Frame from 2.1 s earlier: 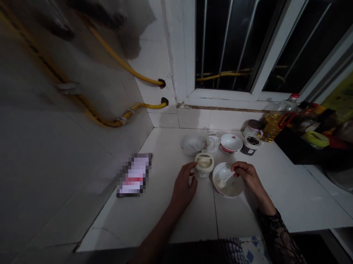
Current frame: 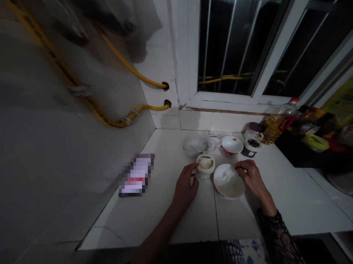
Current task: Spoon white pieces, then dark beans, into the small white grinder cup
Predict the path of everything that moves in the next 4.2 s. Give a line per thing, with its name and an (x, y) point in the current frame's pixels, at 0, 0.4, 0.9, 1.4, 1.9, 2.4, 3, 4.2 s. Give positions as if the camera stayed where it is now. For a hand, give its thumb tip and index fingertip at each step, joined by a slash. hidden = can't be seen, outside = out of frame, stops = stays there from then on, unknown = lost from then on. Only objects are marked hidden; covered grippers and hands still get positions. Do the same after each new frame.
small white plastic spoon: (230, 172) (227, 178) (231, 176) (232, 176) (233, 175) (225, 159) (232, 169) (231, 178)
right hand: (238, 169)/(233, 171) (236, 169)/(233, 172) (240, 169)/(237, 170) (242, 168)/(239, 170) (243, 168)/(241, 169) (237, 158)/(234, 159) (241, 166)/(237, 168) (240, 170)/(238, 172)

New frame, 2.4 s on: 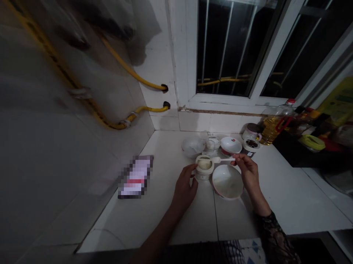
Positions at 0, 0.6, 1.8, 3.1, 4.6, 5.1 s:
small white plastic spoon: (224, 160) (231, 170) (230, 179) (228, 165) (231, 177) (233, 175)
right hand: (236, 159)/(233, 159) (240, 167)/(236, 169) (239, 170)/(236, 172) (238, 161)/(236, 162) (241, 170)/(239, 172) (243, 168)/(240, 170)

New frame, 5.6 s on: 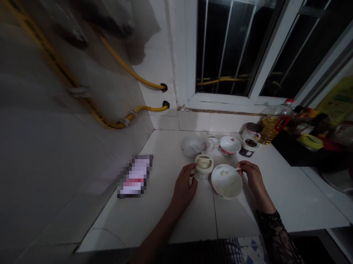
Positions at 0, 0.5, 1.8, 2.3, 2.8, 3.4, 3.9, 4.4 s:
small white plastic spoon: (231, 171) (215, 159) (231, 185) (226, 182) (228, 179) (231, 171) (210, 167) (231, 165)
right hand: (240, 167)/(238, 168) (227, 161)/(221, 162) (237, 174)/(233, 181) (233, 175)/(228, 179) (236, 171)/(233, 175) (240, 166)/(238, 167) (224, 166)/(216, 168) (240, 159)/(238, 162)

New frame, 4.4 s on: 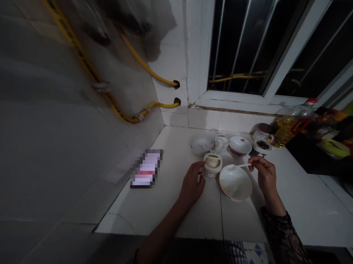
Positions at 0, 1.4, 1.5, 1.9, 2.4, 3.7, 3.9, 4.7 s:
small white plastic spoon: (240, 166) (232, 177) (231, 180) (236, 174) (237, 168) (234, 174) (230, 183) (237, 175)
right hand: (251, 161)/(248, 164) (240, 172)/(236, 175) (239, 172)/(235, 176) (247, 168)/(244, 170) (247, 164)/(244, 165) (242, 172)/(238, 176) (238, 175)/(234, 180) (247, 169)/(243, 171)

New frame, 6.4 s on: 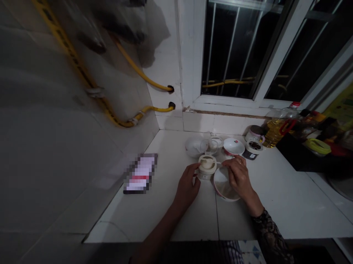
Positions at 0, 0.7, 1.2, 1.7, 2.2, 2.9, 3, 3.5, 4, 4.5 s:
small white plastic spoon: (216, 163) (227, 184) (230, 177) (227, 180) (224, 162) (213, 167) (214, 168) (221, 160) (234, 173) (231, 181)
left hand: (195, 179)/(201, 165) (195, 179)/(200, 165) (195, 179)/(201, 165) (195, 179)/(201, 165) (195, 179)/(201, 165) (195, 180)/(201, 165) (195, 180)/(201, 165) (196, 180)/(200, 165) (206, 189)/(213, 183) (216, 196)/(217, 183)
right hand: (228, 167)/(222, 168) (233, 177)/(229, 181) (239, 169)/(236, 171) (236, 171)/(233, 173) (237, 160)/(234, 162) (226, 169)/(215, 170) (228, 168)/(217, 169) (236, 160)/(232, 162) (241, 172)/(235, 171) (239, 180)/(233, 181)

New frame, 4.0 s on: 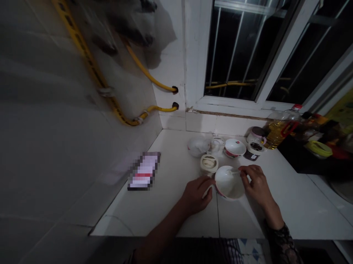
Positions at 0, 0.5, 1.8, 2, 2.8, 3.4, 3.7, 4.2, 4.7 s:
small white plastic spoon: (235, 172) (232, 180) (238, 194) (237, 195) (243, 195) (245, 202) (245, 197) (235, 204) (244, 204)
white bowl of white pieces: (230, 183) (230, 183) (234, 192) (235, 194) stops
left hand: (208, 187)/(215, 182) (218, 195)/(219, 182) (220, 200)/(220, 193) (218, 199)/(222, 194) (218, 197)/(222, 194) (218, 197)/(222, 197) (218, 197)/(222, 196) (218, 197)/(224, 194) (220, 197)/(225, 190)
right hand: (242, 172)/(237, 171) (240, 179)/(235, 180) (250, 197)/(243, 194) (251, 198)/(242, 194) (262, 207)/(248, 197) (256, 216)/(247, 212) (254, 215)/(246, 205) (249, 218)/(240, 208) (255, 210)/(245, 209)

